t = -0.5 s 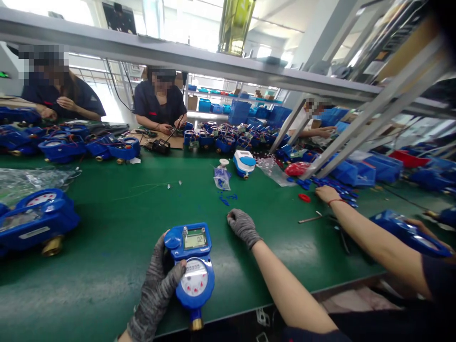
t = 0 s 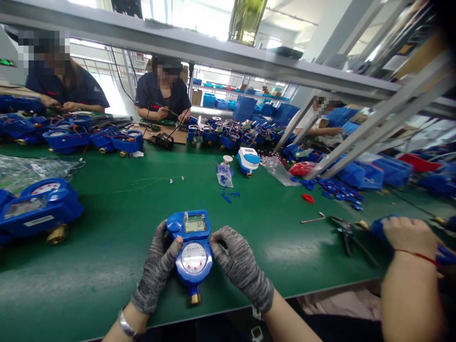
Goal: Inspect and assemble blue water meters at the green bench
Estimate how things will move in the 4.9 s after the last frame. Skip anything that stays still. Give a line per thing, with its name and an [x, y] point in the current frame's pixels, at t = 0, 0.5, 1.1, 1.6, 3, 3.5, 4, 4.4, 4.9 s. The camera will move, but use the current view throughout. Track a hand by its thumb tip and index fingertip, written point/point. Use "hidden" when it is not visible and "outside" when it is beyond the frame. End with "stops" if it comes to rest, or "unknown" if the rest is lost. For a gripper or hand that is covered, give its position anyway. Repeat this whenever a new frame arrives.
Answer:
left hand: [179, 237]/[171, 220] [176, 226]/[174, 214] stops
right hand: [214, 243]/[212, 243] [211, 245]/[207, 237] [211, 257]/[207, 246] [236, 202]/[234, 201] [186, 247]/[182, 243] [176, 246]/[172, 241] [172, 266]/[178, 257] [232, 202]/[228, 203] [227, 196]/[230, 193]

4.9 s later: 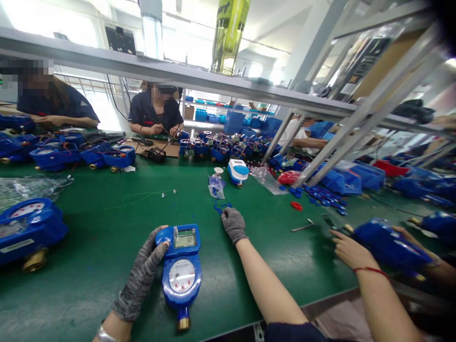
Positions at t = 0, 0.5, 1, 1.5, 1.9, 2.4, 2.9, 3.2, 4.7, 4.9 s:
blue water meter with LCD and white dial: [181, 266] [181, 265] [182, 264] [183, 264] [182, 264] [181, 267] [147, 288] [156, 280] stops
left hand: [166, 241]/[164, 228] [171, 235]/[173, 223] [173, 234]/[173, 223] [172, 235]/[173, 223] [173, 236]/[172, 222] [170, 247]/[163, 229] [177, 283]/[171, 248] [173, 272]/[175, 247] stops
right hand: [217, 207]/[220, 205] [272, 229]/[266, 233] [273, 238]/[266, 235] [206, 245]/[205, 246] [202, 238]/[199, 238] [202, 241]/[198, 240] [213, 246]/[208, 241] [223, 216]/[220, 212] [215, 223]/[214, 224] [202, 238]/[201, 239]

